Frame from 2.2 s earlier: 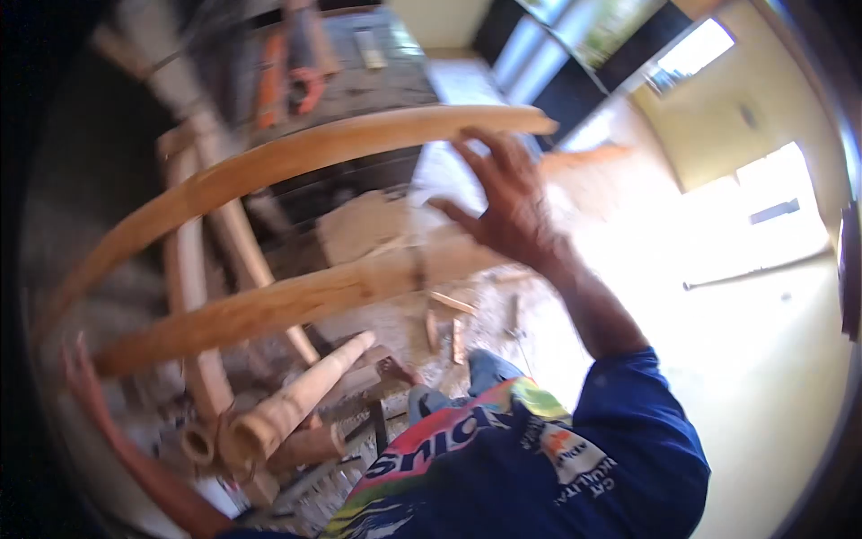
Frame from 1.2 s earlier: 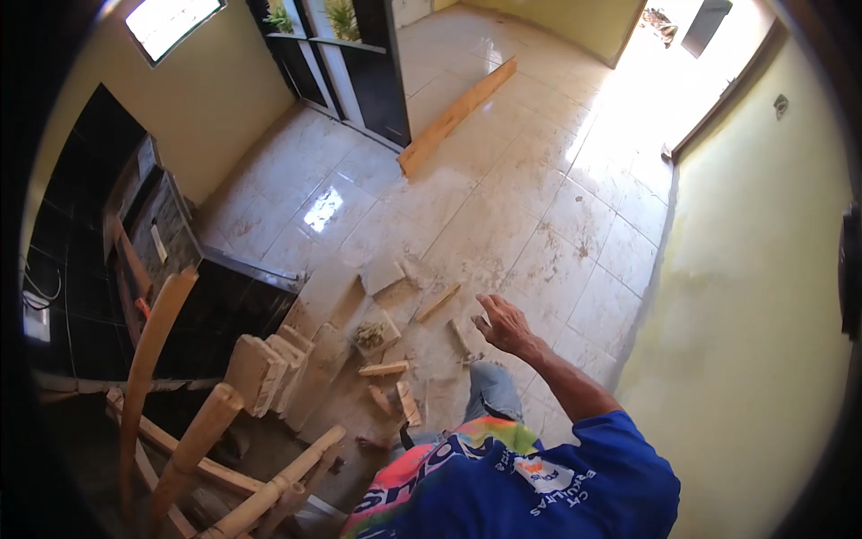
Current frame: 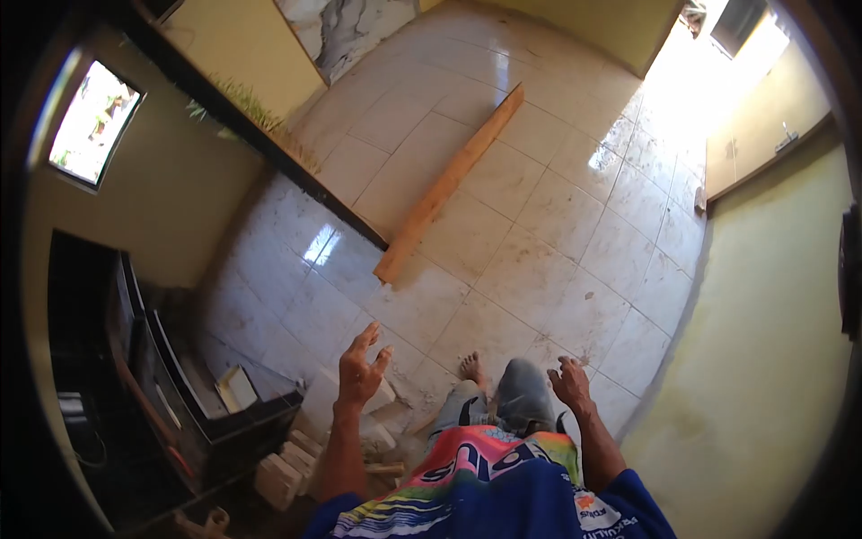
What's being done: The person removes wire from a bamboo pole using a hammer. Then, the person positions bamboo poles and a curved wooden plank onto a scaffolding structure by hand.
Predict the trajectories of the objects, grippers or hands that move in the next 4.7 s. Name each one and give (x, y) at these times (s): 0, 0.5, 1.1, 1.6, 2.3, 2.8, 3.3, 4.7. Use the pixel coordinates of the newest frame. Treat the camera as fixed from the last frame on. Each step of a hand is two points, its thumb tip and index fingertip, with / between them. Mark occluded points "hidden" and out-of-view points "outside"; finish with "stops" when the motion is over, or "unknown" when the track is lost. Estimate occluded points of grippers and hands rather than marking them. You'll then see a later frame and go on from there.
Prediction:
long wooden plank: (451, 177) (451, 177) (459, 179) (461, 191) (439, 360) (445, 483) (367, 522) outside
left hand: (387, 350)/(374, 323) (424, 213)/(405, 206) (447, 190)/(437, 183) (466, 198)/(462, 194) (466, 339)/(461, 337) (452, 521)/(443, 520) outside outside
right hand: (551, 373)/(561, 360) (499, 261)/(504, 249) (509, 214)/(512, 208) (510, 222)/(511, 215) (512, 235)/(489, 220) (508, 362)/(493, 345) (425, 491)/(417, 467) outside

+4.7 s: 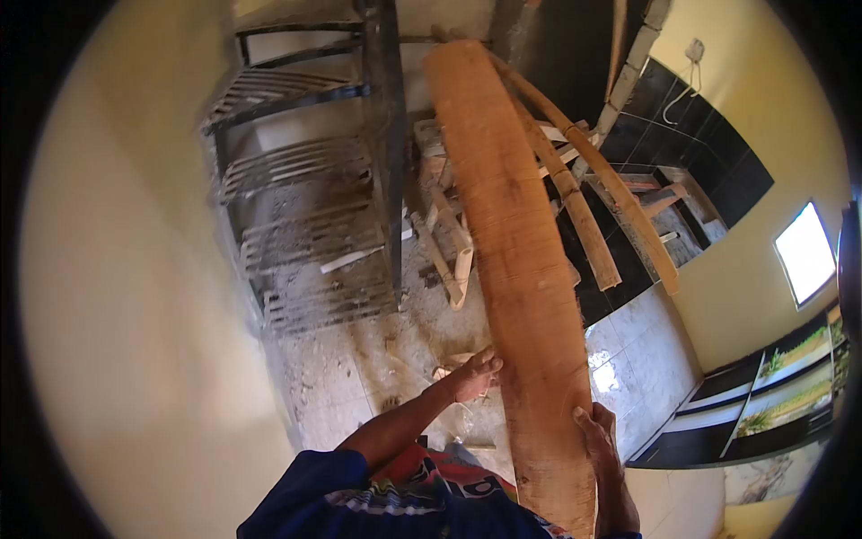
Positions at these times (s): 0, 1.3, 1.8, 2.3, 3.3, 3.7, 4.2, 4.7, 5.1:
long wooden plank: (523, 276) (563, 116) (544, 82) (529, 70) (547, 100) (535, 94) (527, 93) (551, 114) (553, 114)
left hand: (497, 360)/(510, 347) (545, 87)/(551, 90) (530, 67)/(534, 69) (507, 54)/(510, 57) (533, 80)/(527, 69) (575, 112)/(570, 113) (569, 119)/(562, 120) (573, 116)/(566, 120) (577, 117)/(564, 118)
right hand: (580, 407)/(578, 415) (705, 360)/(713, 367) (666, 250)/(660, 259) (641, 180)/(639, 192) (621, 174)/(620, 184) (618, 181)/(615, 192) (618, 183)/(614, 193) (624, 186)/(622, 197) (625, 183)/(624, 195)

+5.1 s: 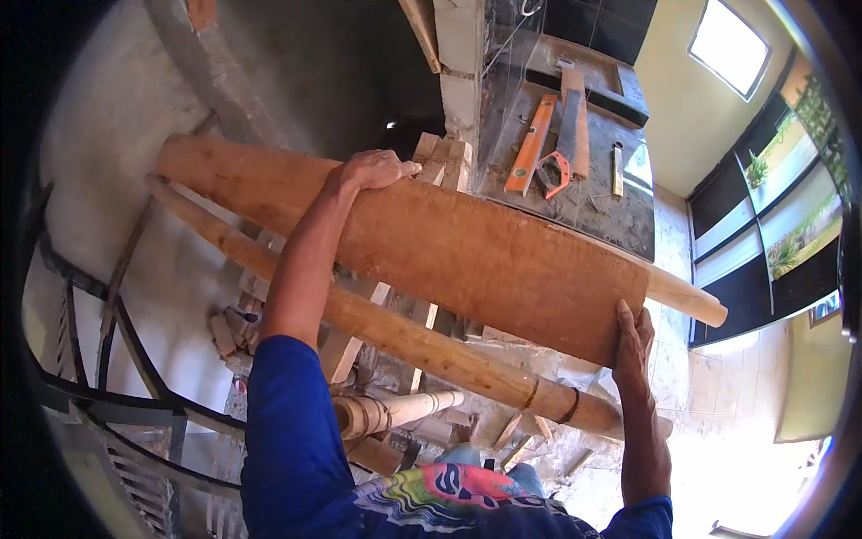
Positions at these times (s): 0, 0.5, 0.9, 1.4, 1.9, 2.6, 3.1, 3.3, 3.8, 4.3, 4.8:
long wooden plank: (384, 226) (401, 232) (370, 215) (337, 195) (389, 207) (342, 200) (321, 179) (296, 207) (294, 172) (311, 178) (314, 134)
left hand: (419, 168)/(396, 179) (413, 169)/(404, 174) (411, 171)/(407, 173) (415, 161)/(403, 160) (416, 164)/(402, 173) (292, 146)/(259, 150) (230, 173)/(249, 155) (235, 174)/(255, 150) (242, 159)/(262, 134) (255, 166)/(274, 142) (233, 142)/(255, 125)
right hand: (626, 303)/(621, 301) (619, 305)/(628, 287) (617, 301)/(623, 285) (627, 292)/(630, 279) (627, 288)/(630, 275) (619, 292)/(615, 284) (670, 323)/(687, 293) (695, 341)/(698, 313) (629, 318)/(630, 310) (615, 286)/(608, 272) (628, 292)/(636, 257)

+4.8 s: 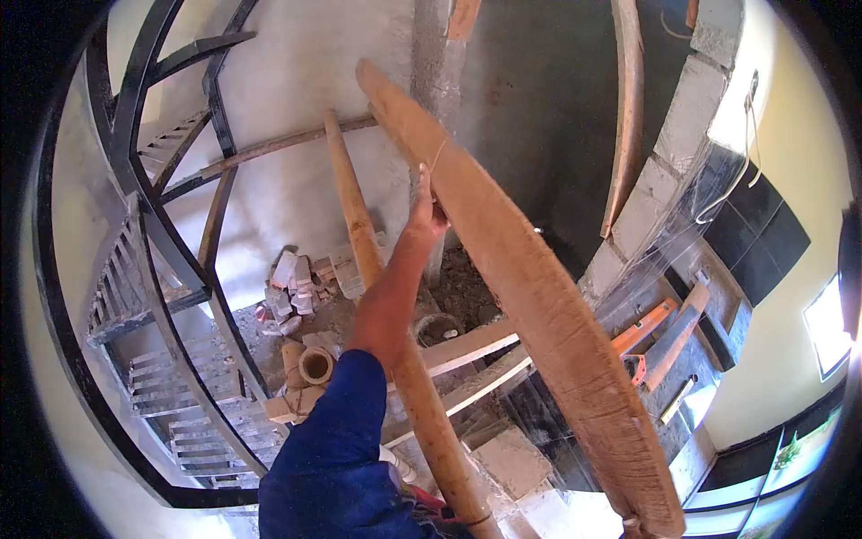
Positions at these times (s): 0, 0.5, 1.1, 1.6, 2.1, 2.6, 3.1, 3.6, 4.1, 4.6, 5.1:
long wooden plank: (492, 229) (434, 264) (408, 294) (407, 324) (411, 314) (411, 304) (414, 300) (428, 288) (441, 288) (466, 293) (478, 298)
plain long bamboo pole: (632, 512) (632, 512) (632, 512) (632, 512) (632, 512) (517, 286) (503, 281) (493, 271) (583, 395) (656, 488) hidden
left hand: (424, 168)/(449, 168) (385, 195)/(390, 192) (347, 217)/(335, 225) (362, 244)/(380, 243) (366, 257)/(378, 247) (361, 249)/(378, 243) (365, 245)/(385, 237) (377, 245)/(393, 237) (396, 237)/(407, 233) (403, 235)/(413, 233) (425, 232)/(431, 231)
right hand: (605, 503)/(631, 483) (618, 512)/(652, 491) (595, 532)/(593, 514) outside/(548, 530) (580, 534)/(558, 523) (601, 429)/(636, 389) (566, 437)/(589, 390) (567, 440)/(580, 405) (588, 421)/(575, 406) (594, 408)/(572, 388) (573, 388)/(554, 367)

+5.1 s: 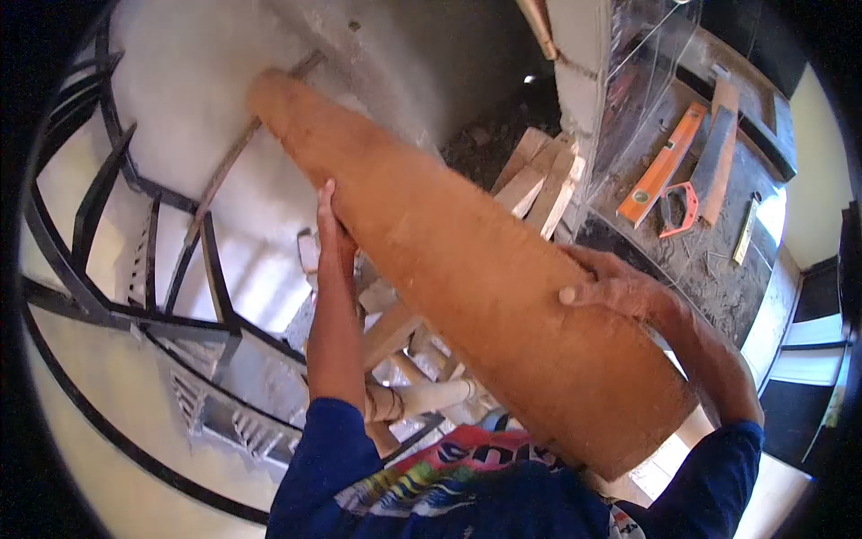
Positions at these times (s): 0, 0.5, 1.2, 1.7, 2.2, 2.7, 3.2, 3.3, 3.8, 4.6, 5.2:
long wooden plank: (411, 222) (402, 220) (350, 215) (347, 193) (345, 189) (339, 188) (368, 191) (368, 191) (381, 202) (411, 173) (409, 154)
bamboo pole with dark bands: (367, 229) (367, 229) (367, 229) (367, 229) (367, 229) (367, 229) (367, 229) (367, 229) (367, 229) (368, 226) (374, 212)
left hand: (333, 180)/(349, 168) (329, 180)/(341, 172) (306, 197)/(320, 187) (313, 193)/(340, 177) (308, 199)/(339, 178) (316, 191)/(344, 172) (323, 188)/(346, 171) (325, 188)/(346, 171) (323, 186)/(347, 169) (328, 181)/(343, 173) (350, 172)/(346, 172)
right hand: (566, 303)/(549, 263) (550, 297)/(548, 255) (489, 295)/(498, 253) (490, 290)/(507, 250) (501, 280)/(520, 245) (485, 287)/(515, 284) (531, 260)/(566, 270) (524, 261)/(557, 269) (533, 265)/(565, 252) (666, 364)/(685, 358) (677, 336)/(688, 359)

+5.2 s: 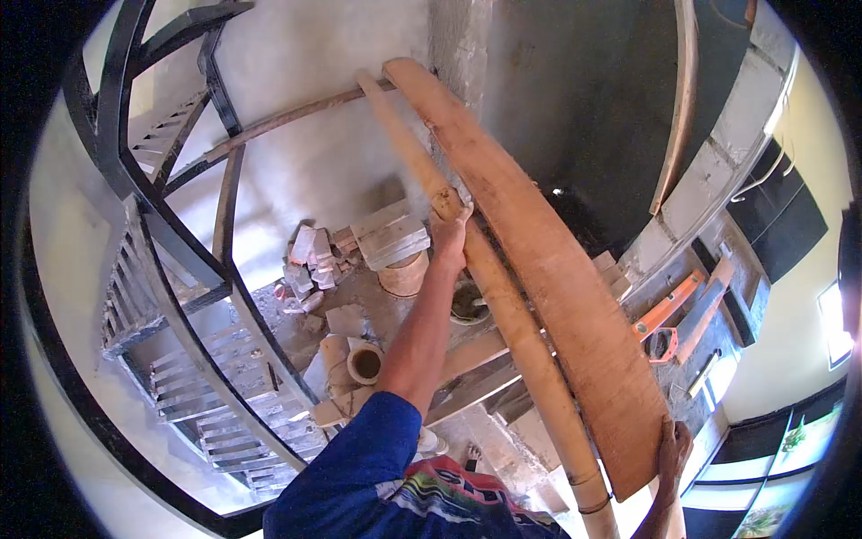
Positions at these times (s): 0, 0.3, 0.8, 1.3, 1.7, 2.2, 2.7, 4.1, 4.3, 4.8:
long wooden plank: (519, 222) (523, 222) (523, 227) (540, 255) (521, 242) (519, 236) (562, 292) (561, 233) (556, 238) (549, 234)
bamboo pole with dark bands: (478, 253) (479, 253) (455, 267) (467, 288) (459, 276) (464, 288) stops
left hand: (467, 207)/(452, 202) (468, 206)/(460, 203) (431, 213)/(445, 220) (455, 225)/(447, 221) (450, 227)/(441, 223) (456, 222)/(423, 210) (515, 209)/(490, 205) (546, 217)/(536, 210) (537, 219)/(522, 213) (533, 220)/(518, 211)
right hand: (670, 418)/(670, 437) (672, 413)/(672, 434) (671, 411)/(671, 432) (669, 417)/(669, 437) (670, 422)/(674, 445) (667, 428)/(666, 452) (667, 424)/(660, 448) (701, 435)/(694, 459) (691, 433)/(684, 455) (683, 437)/(681, 452)

